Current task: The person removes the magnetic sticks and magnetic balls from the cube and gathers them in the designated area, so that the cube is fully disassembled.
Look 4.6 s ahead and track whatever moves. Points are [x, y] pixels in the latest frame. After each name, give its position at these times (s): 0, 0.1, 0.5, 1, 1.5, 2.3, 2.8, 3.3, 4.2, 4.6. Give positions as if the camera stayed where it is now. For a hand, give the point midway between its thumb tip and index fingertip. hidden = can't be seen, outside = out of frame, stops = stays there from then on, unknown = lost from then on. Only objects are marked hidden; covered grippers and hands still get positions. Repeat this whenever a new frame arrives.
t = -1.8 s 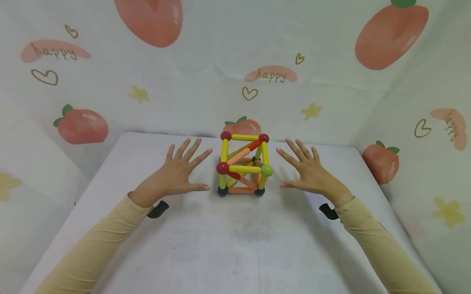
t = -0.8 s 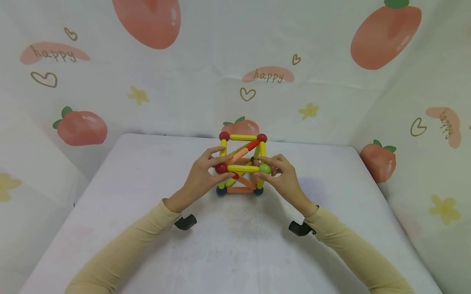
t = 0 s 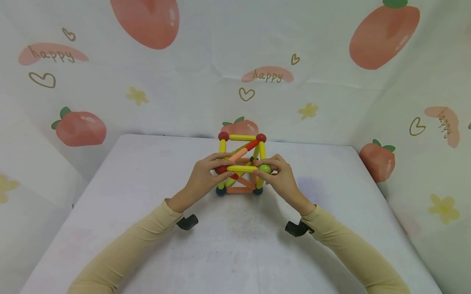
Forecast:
green magnetic ball: [265, 170] [265, 170] [265, 170] [265, 170] [267, 169] [274, 167] [279, 162] [285, 163] stops
right hand: [253, 169] [253, 168] [253, 168] [254, 168] [255, 166] [265, 165] [272, 160] [281, 162] stops

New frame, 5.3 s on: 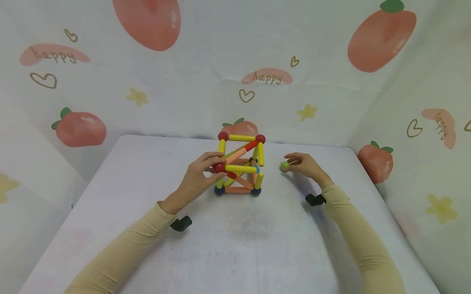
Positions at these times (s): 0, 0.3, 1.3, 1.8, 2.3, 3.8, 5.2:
yellow magnetic stick: [241, 169] [241, 169] [239, 169] [240, 169] [243, 165] [285, 187] [284, 189]
right hand: [284, 162] [276, 144] [225, 169] [225, 169] [232, 162] [283, 177] [281, 179]

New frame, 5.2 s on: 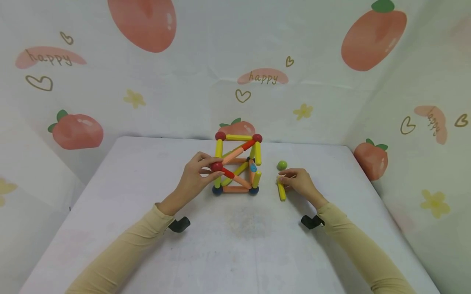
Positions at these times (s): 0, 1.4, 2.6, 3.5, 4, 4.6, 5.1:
yellow magnetic stick: [256, 180] [256, 180] [258, 177] [263, 173] [281, 171] [291, 186] [288, 186]
right hand: [278, 178] [258, 154] [253, 182] [256, 177] [275, 173] [288, 181] [284, 183]

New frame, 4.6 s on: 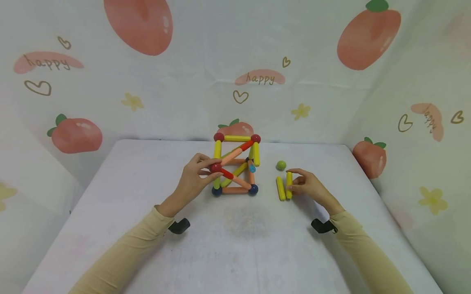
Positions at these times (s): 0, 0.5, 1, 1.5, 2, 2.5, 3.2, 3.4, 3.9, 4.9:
yellow magnetic stick: [256, 154] [256, 154] [256, 154] [256, 154] [256, 154] [256, 154] [259, 154] [260, 156] [266, 160] [274, 181]
right hand: [287, 181] [283, 182] [282, 183] [281, 184] [285, 181] [260, 150] [253, 149] [253, 150] [259, 152] [271, 172]

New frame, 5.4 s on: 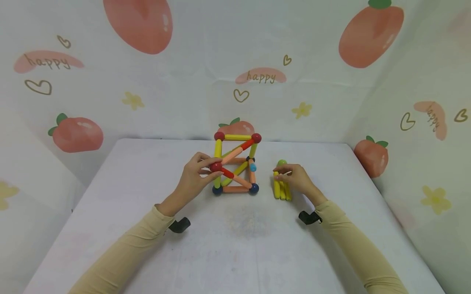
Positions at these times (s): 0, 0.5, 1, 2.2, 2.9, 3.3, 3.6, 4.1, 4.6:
short blue magnetic stick: [253, 168] [253, 168] [253, 168] [253, 168] [253, 168] [253, 168] [252, 167] [252, 164] [254, 157]
right hand: [273, 175] [273, 175] [273, 177] [268, 170] [248, 169] [248, 169] [247, 168] [247, 166] [248, 160]

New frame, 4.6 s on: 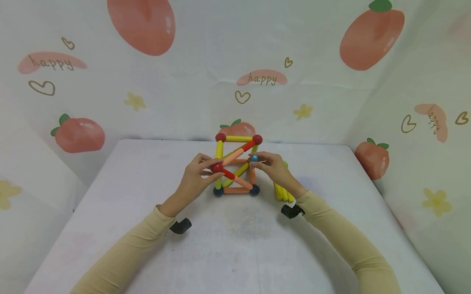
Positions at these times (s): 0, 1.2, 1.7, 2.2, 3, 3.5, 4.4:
short blue magnetic stick: [255, 158] [273, 202] [278, 215] [278, 219] stops
right hand: [249, 161] [267, 200] [273, 213] [272, 216] [273, 214] [265, 174] [247, 165]

